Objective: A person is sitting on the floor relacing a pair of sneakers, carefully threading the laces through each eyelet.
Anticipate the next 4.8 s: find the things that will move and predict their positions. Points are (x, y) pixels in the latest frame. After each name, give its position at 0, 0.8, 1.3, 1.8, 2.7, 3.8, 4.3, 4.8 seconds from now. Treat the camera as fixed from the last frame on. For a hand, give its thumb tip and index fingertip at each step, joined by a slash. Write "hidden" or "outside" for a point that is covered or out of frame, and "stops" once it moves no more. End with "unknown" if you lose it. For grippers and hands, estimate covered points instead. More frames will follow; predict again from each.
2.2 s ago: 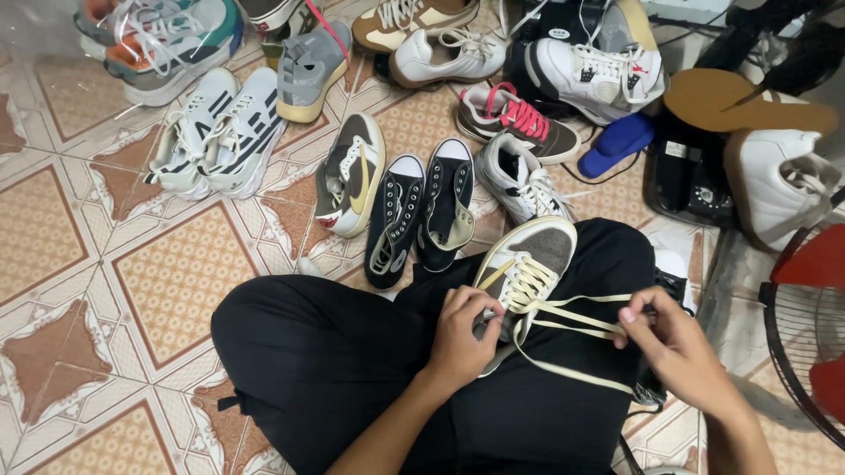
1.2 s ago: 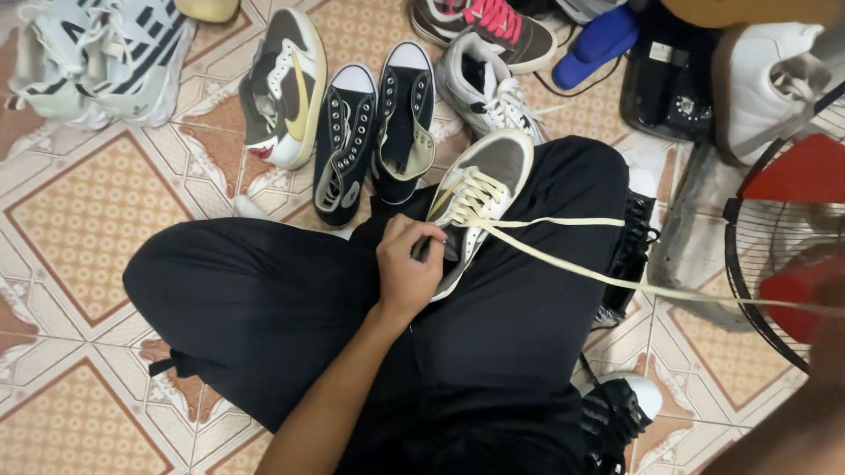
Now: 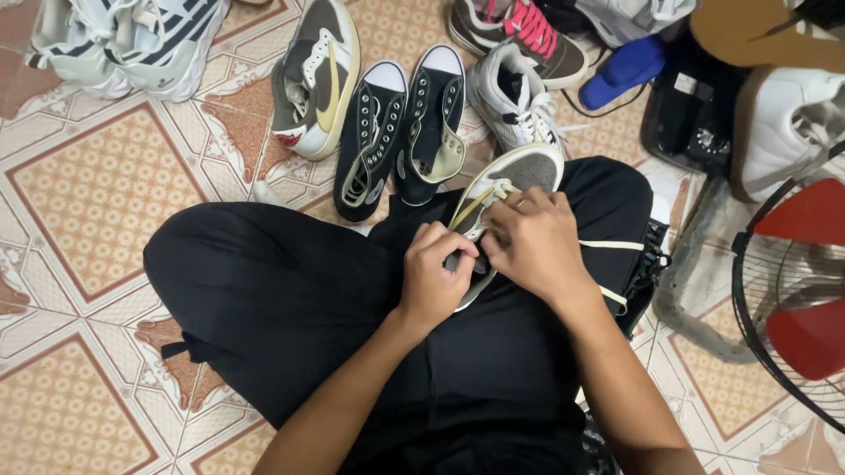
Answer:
brown and white sneaker: (502, 211) (493, 214) (506, 225) (530, 225) (523, 230) (519, 220) stops
cream shoelace: (502, 193) (491, 200) (528, 224) (552, 244) (564, 234) (542, 230) (536, 240) (527, 255)
left hand: (467, 247)/(470, 259) (466, 258)/(471, 273) (478, 262)/(484, 275) (490, 266)/(501, 278) (489, 265)/(499, 279) (486, 260)/(489, 272) (501, 258)/(507, 239) (496, 262)/(501, 261)
right hand: (486, 235)/(494, 225) (481, 217)/(486, 203) (579, 183)/(566, 171) (623, 223)/(664, 166) (731, 161)/(742, 179) (668, 130)/(697, 122) unknown

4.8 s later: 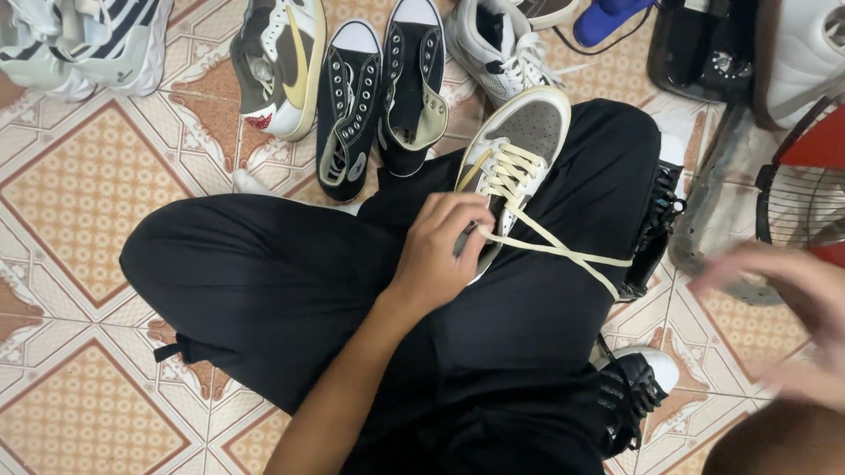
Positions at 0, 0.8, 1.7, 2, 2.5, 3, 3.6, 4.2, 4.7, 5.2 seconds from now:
brown and white sneaker: (511, 174) (503, 174) (506, 163) (505, 164) (503, 166) (500, 166) (499, 164) (496, 171) (490, 176) (487, 176)
cream shoelace: (518, 214) (495, 223) (504, 183) (505, 184) (507, 180) (505, 180) (498, 181) (494, 192) (496, 189) (495, 186)
left hand: (485, 224)/(491, 223) (426, 291)/(454, 288) (490, 236)/(483, 221) (506, 237)/(498, 231) (502, 240)/(495, 233) (493, 235)/(489, 222) (484, 225)/(484, 209) (474, 223)/(482, 235) (479, 242)/(476, 253) (472, 229)/(474, 245)
right hand: (692, 333)/(677, 251) (464, 311)/(473, 299) (513, 201)/(515, 195) (518, 200)/(517, 196) (525, 203)/(524, 205) (513, 206)/(519, 201) (502, 199)/(506, 198) (494, 203)/(509, 194) (510, 201)/(522, 196) (497, 205)/(508, 209)

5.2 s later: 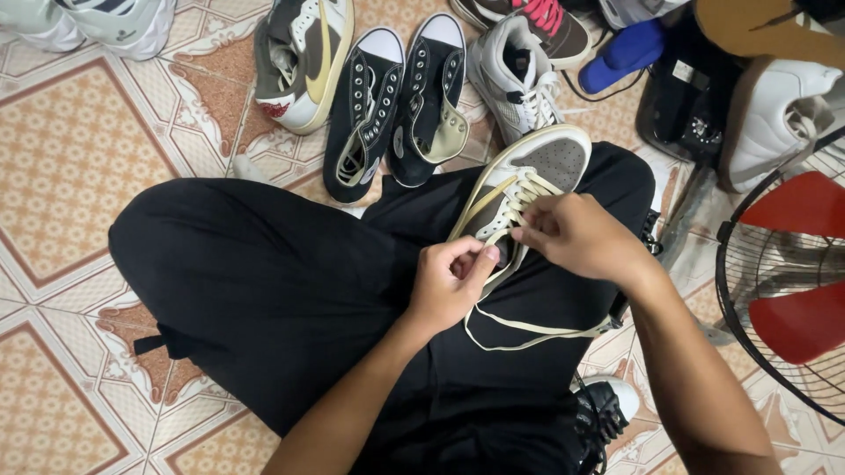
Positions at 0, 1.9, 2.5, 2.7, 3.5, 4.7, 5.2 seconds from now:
brown and white sneaker: (520, 201) (546, 206) (529, 206) (527, 205) (534, 200) (552, 200) (539, 207)
cream shoelace: (520, 211) (554, 225) (536, 213) (532, 210) (559, 205) hidden (580, 183)
left hand: (494, 250)/(493, 266) (500, 253)/(490, 247) (499, 259)/(495, 251) (499, 259)/(496, 250) (494, 258)/(494, 246) (497, 261)/(492, 251) (496, 264)/(485, 253)
right hand: (519, 230)/(526, 235) (808, 270)/(797, 280) (533, 231)/(528, 203) (532, 222)/(530, 197) (637, 146)/(613, 141) unknown

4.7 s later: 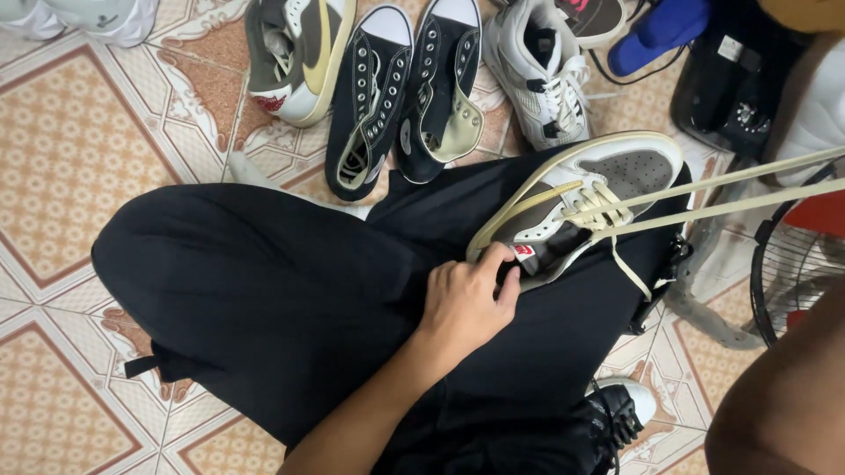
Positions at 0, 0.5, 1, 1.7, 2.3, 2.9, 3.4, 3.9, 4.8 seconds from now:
cream shoelace: hidden (616, 222) (595, 241) (573, 229) (585, 239) (582, 226) (581, 221) (585, 225) (591, 234)
left hand: (511, 276)/(507, 265) (511, 276)/(499, 265) (516, 283)/(506, 271) (537, 288)/(536, 271) (499, 261)/(511, 253) (489, 299)/(506, 310) (528, 299)/(545, 276) (529, 301)/(544, 281) (532, 300)/(546, 272)

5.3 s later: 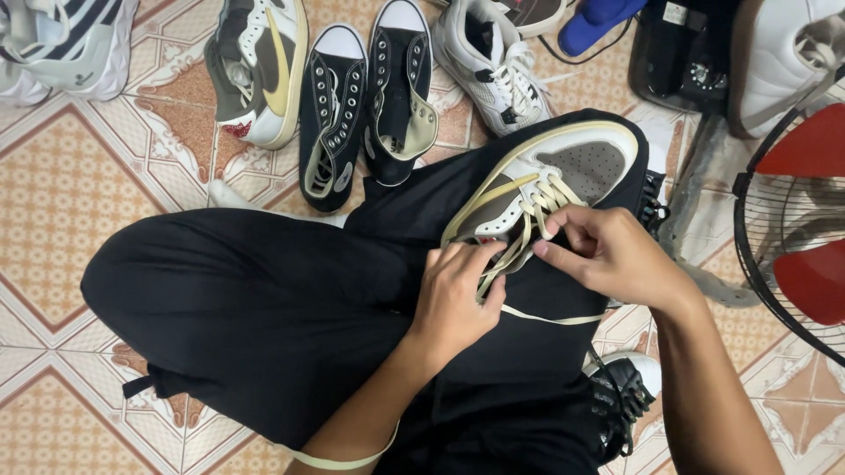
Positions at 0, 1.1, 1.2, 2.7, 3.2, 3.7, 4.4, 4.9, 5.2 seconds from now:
cream shoelace: (543, 206) (539, 197) (542, 199) hidden hidden (555, 203) (530, 206) (517, 201) (520, 203)
left hand: (500, 276)/(504, 245) (499, 273)/(498, 234) (498, 273)/(498, 234) (497, 277)/(499, 241) (496, 275)/(496, 236) (497, 275)/(497, 239) (491, 262)/(489, 267) (479, 275)/(474, 280) (489, 272)/(480, 262)
right hand: (543, 252)/(549, 243) (543, 240)/(550, 227) (551, 249)/(556, 241) unknown

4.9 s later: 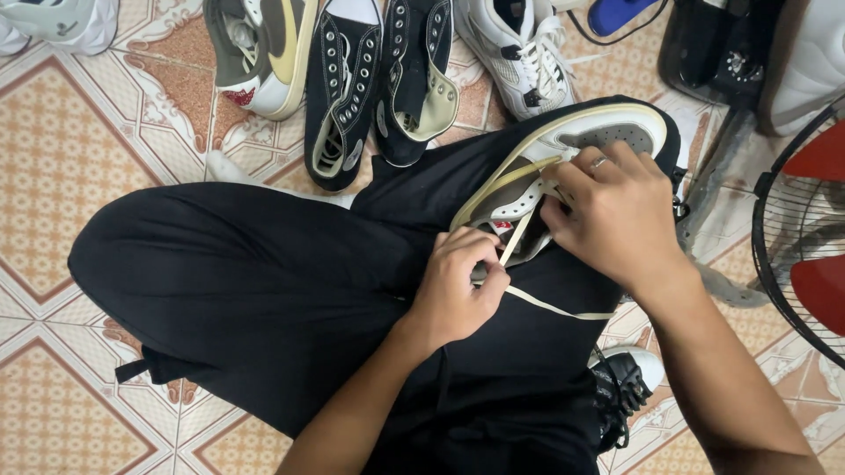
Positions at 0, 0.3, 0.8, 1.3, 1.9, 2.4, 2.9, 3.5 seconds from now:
cream shoelace: (544, 193) (546, 195) (549, 184) (547, 176) (572, 178) (539, 181) (575, 165) (562, 167)
left hand: (498, 269)/(492, 274) (510, 268)/(502, 257) (513, 264)/(516, 231) stops
right hand: (555, 191)/(557, 179) (560, 184)/(552, 183) (569, 178)/(576, 176) (547, 189)/(545, 176) (609, 117)/(604, 127) (537, 178)/(547, 169) (636, 118)/(648, 127) (585, 150)/(601, 169)

